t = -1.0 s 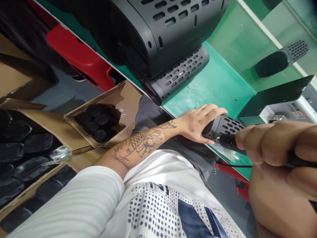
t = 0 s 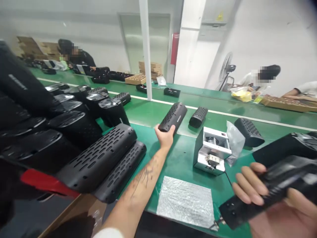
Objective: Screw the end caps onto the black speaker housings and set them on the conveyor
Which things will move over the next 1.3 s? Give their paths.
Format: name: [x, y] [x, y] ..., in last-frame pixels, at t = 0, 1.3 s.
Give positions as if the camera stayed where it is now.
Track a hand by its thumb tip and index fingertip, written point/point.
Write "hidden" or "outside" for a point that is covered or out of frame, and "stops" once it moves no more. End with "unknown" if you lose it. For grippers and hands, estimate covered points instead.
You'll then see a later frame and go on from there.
black slotted speaker housing: [173, 118] [177, 124]
black slotted speaker housing: [198, 117] [187, 160]
left hand: [174, 127]/[160, 124] [160, 183]/[161, 151]

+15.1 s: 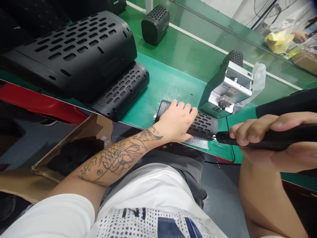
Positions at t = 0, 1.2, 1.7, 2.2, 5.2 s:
black electric screwdriver: hidden [281, 96] [260, 106] [227, 121] hidden
black slotted speaker housing: [191, 122] [188, 120] [187, 120] [184, 120] [184, 125]
left hand: [191, 136]/[191, 113] [196, 134]/[194, 108] [169, 136]/[167, 102] [170, 136]/[168, 103] [167, 146]/[163, 130]

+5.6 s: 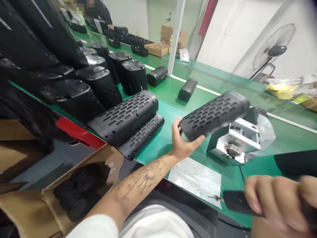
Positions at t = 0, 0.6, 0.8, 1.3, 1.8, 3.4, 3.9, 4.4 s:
black electric screwdriver: hidden [259, 167] [255, 165] [302, 152] [290, 146] hidden hidden outside
black slotted speaker housing: [214, 116] [219, 100] [218, 109] stops
black slotted speaker housing: [188, 89] [188, 89] [189, 89] [197, 92] [193, 173] [196, 190] [196, 188] [196, 177]
left hand: [201, 138]/[180, 118] [211, 105]/[202, 95] [198, 94]/[186, 86] [196, 106]/[179, 102] [171, 190]/[175, 157] [202, 206]/[205, 204] [207, 208]/[209, 207] [174, 192]/[175, 150]

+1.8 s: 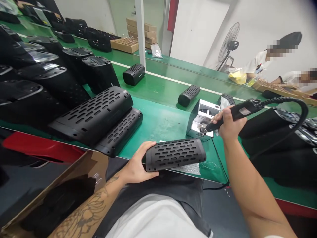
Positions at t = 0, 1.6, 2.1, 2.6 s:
black electric screwdriver: [235, 113] hidden hidden [230, 169]
black slotted speaker housing: [175, 154] [173, 160] [171, 159] [177, 155]
left hand: [158, 172]/[156, 143] [177, 169]/[179, 168] [179, 168]/[184, 170] [160, 173]/[156, 137]

